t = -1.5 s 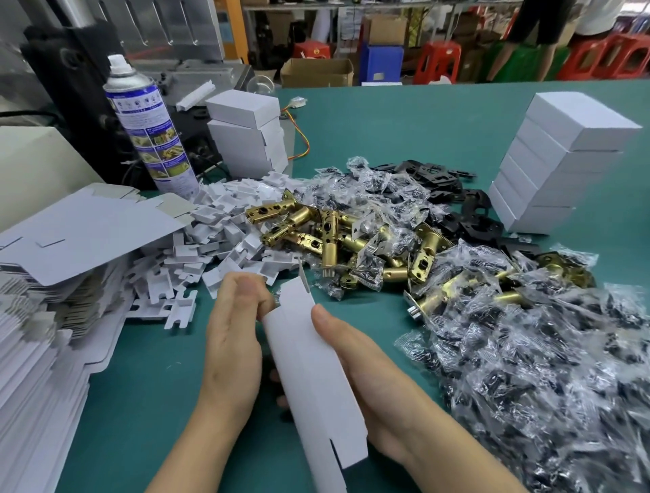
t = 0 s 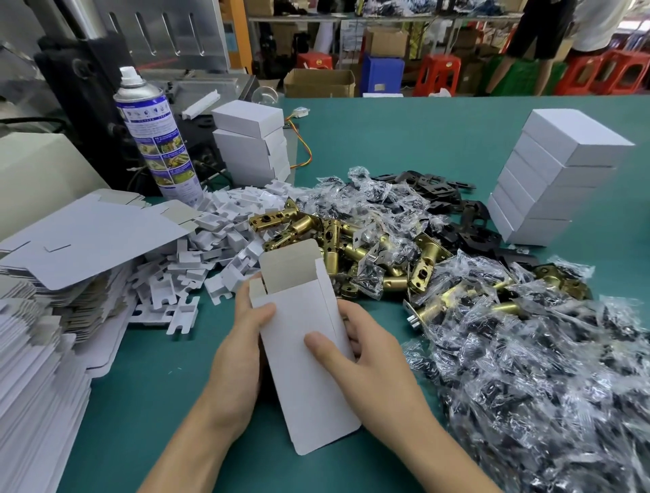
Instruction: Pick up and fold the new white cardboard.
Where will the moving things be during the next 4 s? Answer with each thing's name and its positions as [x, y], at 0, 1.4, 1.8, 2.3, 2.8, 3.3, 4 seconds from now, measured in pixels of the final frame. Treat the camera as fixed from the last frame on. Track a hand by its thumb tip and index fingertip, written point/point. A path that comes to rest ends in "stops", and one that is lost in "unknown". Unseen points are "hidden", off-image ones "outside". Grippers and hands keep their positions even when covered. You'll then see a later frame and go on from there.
white cardboard box: [305, 351] [316, 332] [315, 332] [316, 331] [311, 343] [309, 367] [291, 390]
left hand: [269, 304]/[279, 271] [303, 309]/[302, 286] [295, 310]/[299, 291] [288, 298]/[270, 247] [290, 305]/[287, 255] [296, 307]/[296, 305] [307, 314]/[305, 314]
right hand: [311, 337]/[313, 311] [332, 312]/[323, 293] [333, 315]/[316, 295] [338, 306]/[328, 290] [341, 304]/[344, 263] [338, 309]/[329, 313] [328, 318]/[323, 302]

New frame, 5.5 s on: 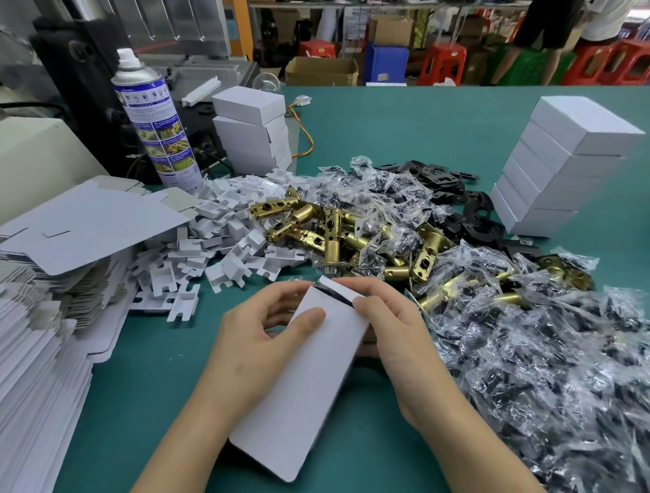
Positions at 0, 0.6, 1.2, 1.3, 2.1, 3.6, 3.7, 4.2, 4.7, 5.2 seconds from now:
white cardboard box: [305, 376] [326, 341] [329, 343] [329, 343] [301, 366] hidden [265, 344] [333, 294] [305, 303] [321, 319]
left hand: [317, 314]/[319, 280] [370, 370]/[330, 261] [347, 373]/[332, 289] [346, 375]/[329, 288] [323, 316]/[319, 266] unknown
right hand: [357, 306]/[330, 291] [351, 295]/[343, 294] [345, 304]/[347, 307] [347, 304]/[346, 306] [339, 301]/[340, 288] [349, 336]/[316, 281] [330, 342]/[305, 291] [348, 320]/[335, 287] [366, 322]/[339, 283] [362, 253]/[343, 233]

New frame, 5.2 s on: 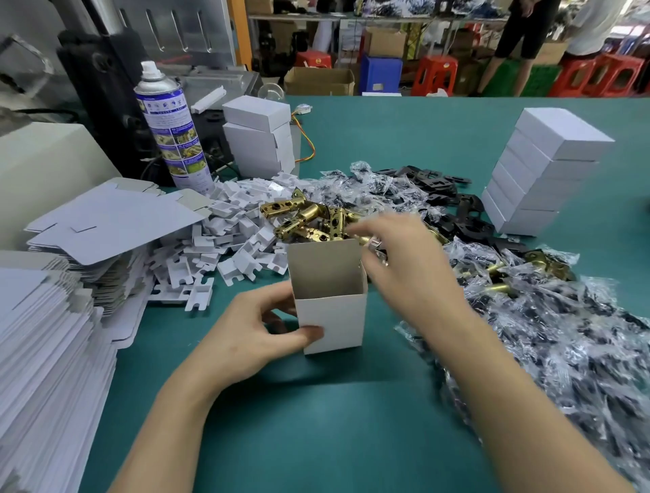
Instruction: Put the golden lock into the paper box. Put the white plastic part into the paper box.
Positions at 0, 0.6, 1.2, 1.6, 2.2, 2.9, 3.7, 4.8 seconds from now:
white cardboard box: [330, 305] [335, 311] [334, 301] [335, 294] [339, 303] [336, 302] [340, 306] [343, 303]
golden lock latch: [300, 220] [283, 231] [310, 181] [351, 210] [343, 271] hidden hidden hidden
white plastic part: hidden hidden hidden hidden hidden hidden [252, 278] [327, 274]
left hand: [316, 329]/[326, 300] [314, 331]/[323, 307] [318, 326]/[328, 298] [325, 315]/[325, 280] [325, 322]/[329, 284] [324, 319]/[330, 281] [257, 283]/[260, 269] [327, 277]/[323, 257]
right hand: [366, 246]/[349, 228] [289, 234]/[278, 224] [334, 167]/[319, 152] [383, 192]/[367, 167] [350, 265]/[335, 252] [369, 264]/[359, 244] [329, 318]/[340, 276] [330, 314]/[340, 282]

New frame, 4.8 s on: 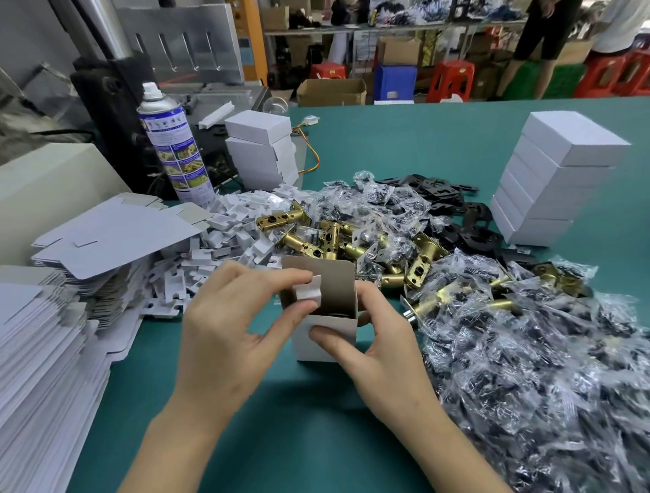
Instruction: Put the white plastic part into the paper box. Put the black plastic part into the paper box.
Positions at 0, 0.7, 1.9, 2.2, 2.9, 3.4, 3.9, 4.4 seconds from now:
black plastic plate: hidden hidden [465, 199] [375, 180] [317, 258] [306, 285] hidden hidden
left hand: [308, 294]/[304, 273] [316, 326]/[298, 264] [322, 337]/[316, 297] [322, 333]/[316, 297] [322, 330]/[314, 303] [324, 328]/[314, 299] [319, 323]/[312, 298] [321, 329]/[315, 299]
right hand: [314, 331]/[323, 298] [332, 323]/[334, 289] [484, 186]/[485, 199] [398, 172]/[392, 174] [327, 249]/[337, 248] [301, 285]/[316, 281] [291, 267]/[288, 269] [404, 326]/[408, 295]

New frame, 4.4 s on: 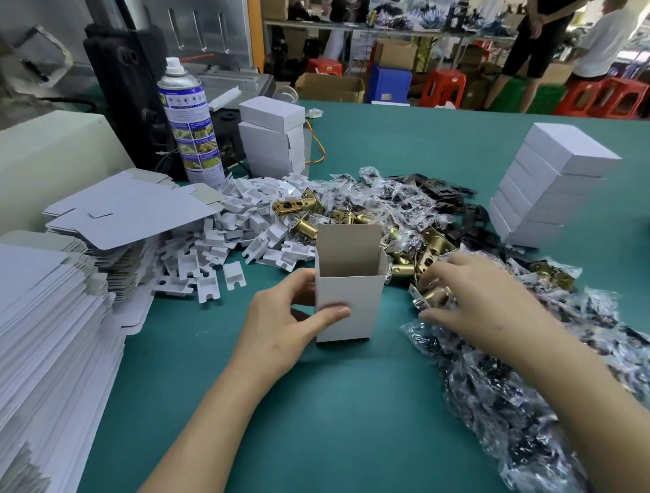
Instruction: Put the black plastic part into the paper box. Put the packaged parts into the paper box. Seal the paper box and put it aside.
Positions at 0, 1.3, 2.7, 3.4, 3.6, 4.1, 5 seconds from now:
white cardboard box: [349, 292] [327, 291] [353, 297] [351, 303] stops
left hand: [345, 309]/[337, 281] [336, 308]/[337, 286] [330, 274]/[325, 241] [321, 286]/[337, 278] [332, 275]/[339, 275] [335, 275]/[344, 266] [338, 292]/[340, 275]
right hand: [416, 311]/[419, 283] [334, 264]/[321, 273] [376, 269]/[378, 240] [372, 274]/[357, 267] [361, 282]/[353, 263] [363, 279]/[348, 262] [359, 286]/[349, 272]

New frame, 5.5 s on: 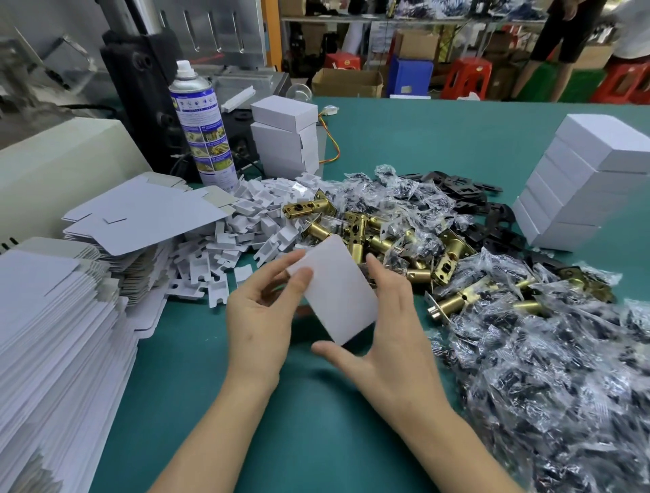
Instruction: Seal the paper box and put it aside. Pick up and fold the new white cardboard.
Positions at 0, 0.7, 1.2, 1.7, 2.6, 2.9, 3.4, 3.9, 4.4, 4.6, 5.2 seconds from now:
white cardboard box: [336, 289] [287, 83] [281, 104] stops
white cardboard box: [148, 213] [148, 213] [148, 213] [148, 213] [292, 165] [317, 324] [319, 354] [308, 368] [325, 356] [341, 324] [339, 298]
left hand: [306, 270]/[303, 250] [300, 257]/[326, 262] [315, 271]/[338, 278] [315, 271]/[337, 278] [233, 254]/[236, 245] [298, 268]/[303, 239] [302, 273]/[313, 277] [277, 259]/[289, 302] [270, 259]/[279, 281] [304, 265]/[311, 258] [341, 298]/[334, 272]
right hand: [313, 343]/[368, 255] [282, 90]/[309, 61] [272, 100]/[295, 84] [266, 113]/[266, 112] [327, 166]/[315, 168] [326, 286]/[328, 297] [324, 311]/[325, 301] [303, 317]/[285, 317] [319, 311]/[308, 300] [334, 299]/[343, 267] [360, 280]/[347, 274]

